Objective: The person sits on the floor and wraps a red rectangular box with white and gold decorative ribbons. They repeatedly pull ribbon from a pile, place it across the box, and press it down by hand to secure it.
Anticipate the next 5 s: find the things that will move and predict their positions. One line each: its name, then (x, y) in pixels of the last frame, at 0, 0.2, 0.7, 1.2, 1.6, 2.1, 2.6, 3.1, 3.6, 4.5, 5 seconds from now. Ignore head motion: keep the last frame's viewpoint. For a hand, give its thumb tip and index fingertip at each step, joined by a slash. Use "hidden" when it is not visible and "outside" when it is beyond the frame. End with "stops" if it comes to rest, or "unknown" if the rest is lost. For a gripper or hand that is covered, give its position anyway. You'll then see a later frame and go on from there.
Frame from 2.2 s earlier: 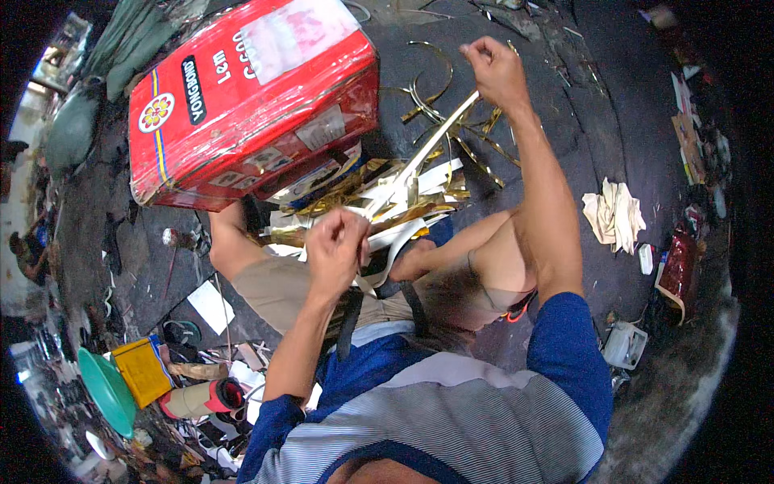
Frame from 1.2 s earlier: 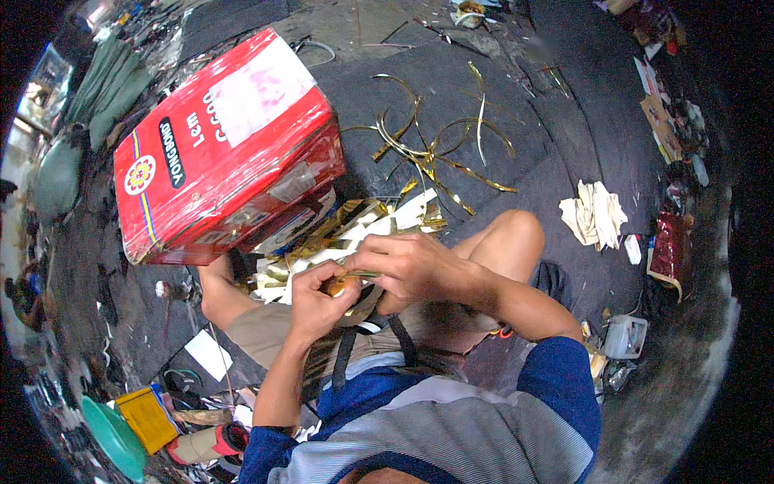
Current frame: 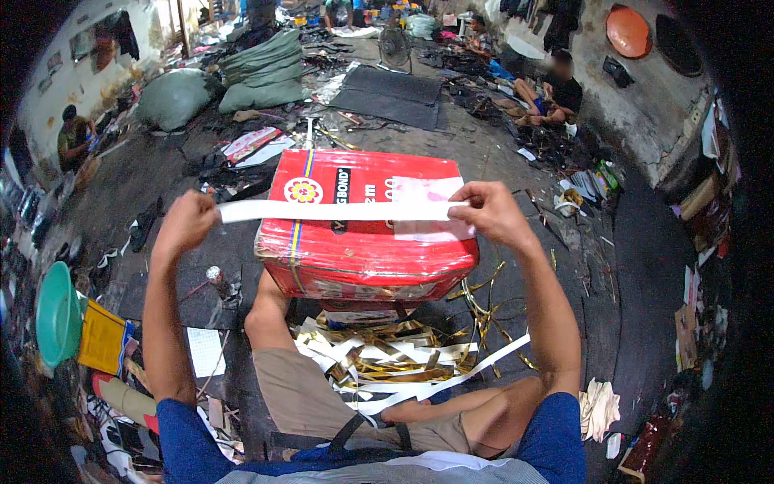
white and gold ribbon strip: (339, 212) (362, 215) (345, 216) (340, 216) (341, 217) (342, 214) (346, 216) (352, 220) stops
left hand: (216, 220)/(214, 217) (364, 195)/(363, 158) (440, 228)/(436, 214) (439, 229)/(433, 221) (439, 229)/(437, 218) (441, 226)/(436, 220) (437, 219)/(435, 218) (461, 222)/(453, 222) stops
right hand: (451, 212)/(453, 208) (441, 216)/(448, 205) (455, 226)/(459, 217) (456, 233)/(457, 224) (456, 233)/(459, 222) (457, 229)/(457, 219) (450, 223)/(456, 219) (468, 213)/(469, 231) (490, 203)/(478, 222) (460, 227)/(457, 236) (467, 239)/(464, 247)

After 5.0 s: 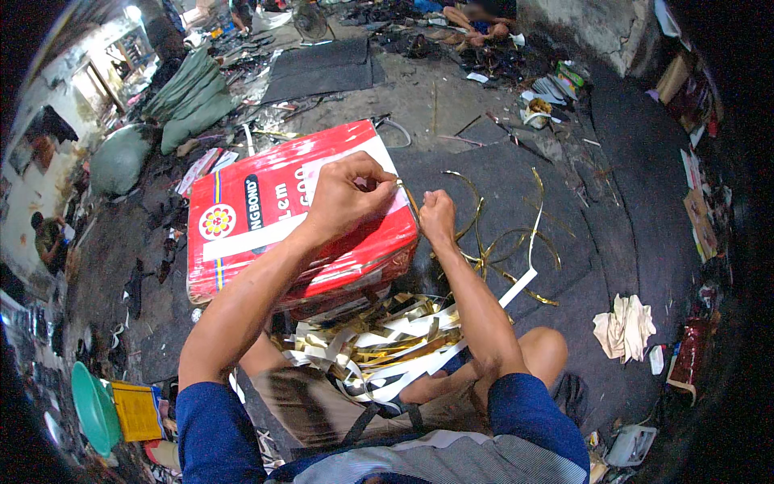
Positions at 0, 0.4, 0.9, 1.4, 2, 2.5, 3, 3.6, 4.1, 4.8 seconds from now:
white and gold ribbon strip: (290, 226) (412, 176) (399, 181) (403, 199) (407, 210) (415, 213) (422, 218) (444, 208) (483, 213) hidden
left hand: (389, 183)/(387, 181) (392, 178)/(388, 180) (387, 183)/(386, 181) (387, 183)/(386, 181) (383, 182)/(379, 185) (381, 192)/(393, 184) (376, 192)/(388, 183) (365, 211)/(375, 184) (394, 226)/(395, 159) (427, 369)/(427, 335)
right hand: (425, 191)/(426, 200) (466, 133)/(457, 146) (399, 155)/(399, 174) (413, 191)/(412, 206) (425, 215)/(427, 226) (428, 218)/(431, 226) (438, 222)/(439, 233) (460, 200)/(464, 207) (507, 202)/(527, 200) (467, 346)/(466, 337)

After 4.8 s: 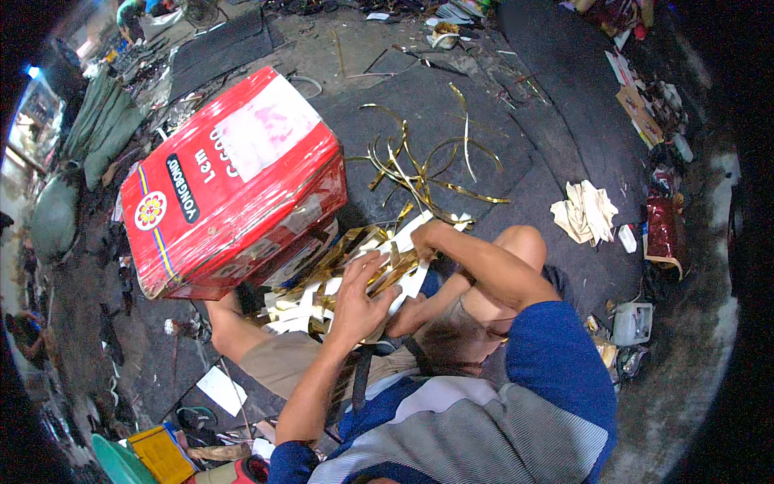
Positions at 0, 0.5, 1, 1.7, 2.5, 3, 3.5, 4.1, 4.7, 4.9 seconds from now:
white and gold ribbon strip: (414, 276) (233, 224) (167, 200) (169, 203) (157, 221) (163, 218) (179, 202) (199, 191) (208, 187) (215, 180)
left hand: (398, 290)/(385, 255) (158, 271)/(156, 280) (280, 134)/(265, 103) (285, 137)/(281, 131) (284, 133)/(278, 135) (294, 124)/(286, 127) (300, 112)/(297, 114) stops
right hand: (432, 263)/(428, 255) (325, 180)/(334, 174) (281, 127)/(276, 107) (303, 136)/(295, 125) (297, 125)/(299, 118) (301, 108)/(317, 100) (313, 102)/(325, 111) (300, 83)/(311, 94) (326, 106)/(329, 117) (343, 124)/(347, 132)

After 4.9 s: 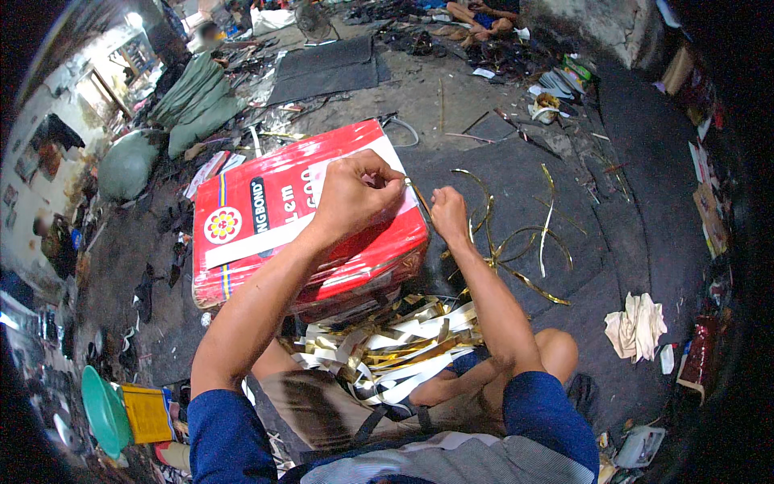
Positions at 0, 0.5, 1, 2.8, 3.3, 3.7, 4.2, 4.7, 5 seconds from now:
white and gold ribbon strip: (296, 231) (435, 171) (412, 180) (430, 208) (490, 197) hidden hidden hidden hidden
white and gold ribbon strip: hidden hidden hidden hidden hidden (417, 309) (422, 385) (393, 388) (325, 353)
left hand: (396, 184)/(395, 182) (408, 174)/(402, 175) (399, 181)/(395, 181) (378, 203)/(389, 192) (400, 223)/(403, 169) (413, 285)/(433, 250) (429, 393)/(416, 341) (415, 423)/(372, 322) (360, 367)/(359, 347)
right hand: (434, 192)/(436, 200) (482, 207)/(485, 215) (408, 143)/(410, 162) (442, 199)/(443, 213) (515, 180)/(528, 185) (438, 301)/(437, 297) (432, 371)/(416, 360) (435, 451)/(415, 420) (350, 307)/(355, 291)

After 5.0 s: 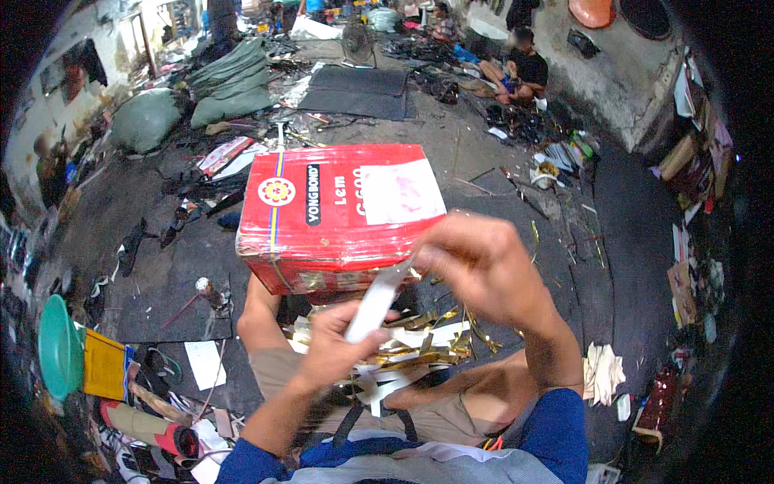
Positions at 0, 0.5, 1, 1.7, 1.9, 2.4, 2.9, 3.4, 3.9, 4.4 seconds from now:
white and gold ribbon strip: (373, 309) (332, 210) (329, 206) (326, 204) (326, 205) (327, 206) (339, 210) (336, 213) (325, 218) (329, 217)
left hand: (387, 333)/(388, 318) (314, 177)/(309, 147) (423, 206)/(418, 199) (423, 207)/(418, 199) (422, 206)/(416, 199) (419, 200)/(416, 199) (438, 200)/(432, 201) (441, 201)/(437, 201) (433, 198)/(429, 199) (436, 195)/(430, 199)
right hand: (424, 261)/(425, 253) (418, 199)/(418, 192) (435, 206)/(436, 198) (437, 207)/(433, 195) (434, 205)/(434, 196) (433, 201)/(436, 189) (449, 196)/(451, 208) (441, 166)/(452, 180) (441, 196)/(439, 205) (446, 235)/(445, 243)

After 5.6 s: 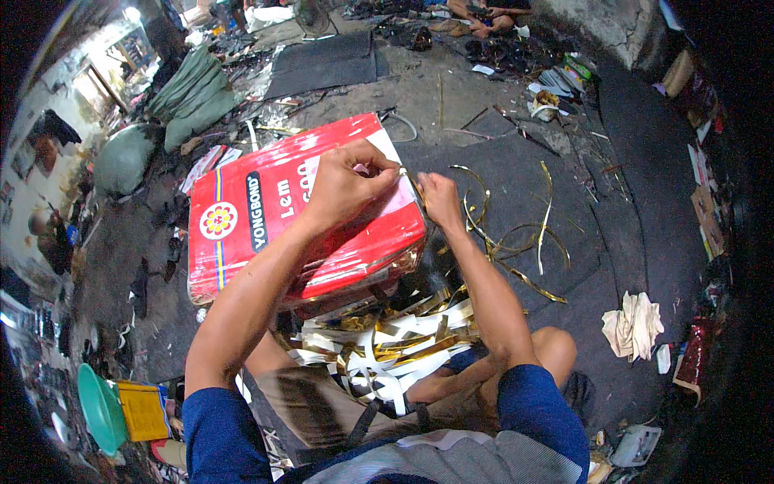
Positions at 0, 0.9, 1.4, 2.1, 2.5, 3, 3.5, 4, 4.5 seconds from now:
white and gold ribbon strip: (414, 185) (419, 194) (477, 183) hidden hidden hidden hidden hidden hidden
white and gold ribbon strip: hidden hidden hidden (393, 345) (415, 388) (424, 365) (409, 389) (455, 379) (272, 246)
left hand: (392, 169)/(385, 175) (389, 182)/(395, 173) (398, 207)/(406, 157) (406, 369)/(399, 308) (404, 405)/(404, 379) (365, 378)/(367, 370) (418, 391)/(417, 378) (391, 403)/(396, 345) (190, 293)/(192, 292)
right hand: (419, 173)/(419, 189) (431, 186)/(432, 203) (501, 169)/(506, 181) (404, 355)/(410, 347) (432, 409)/(447, 393) (491, 373)/(470, 353) (429, 397)/(443, 381) (501, 373)/(525, 354) (377, 190)/(380, 182)

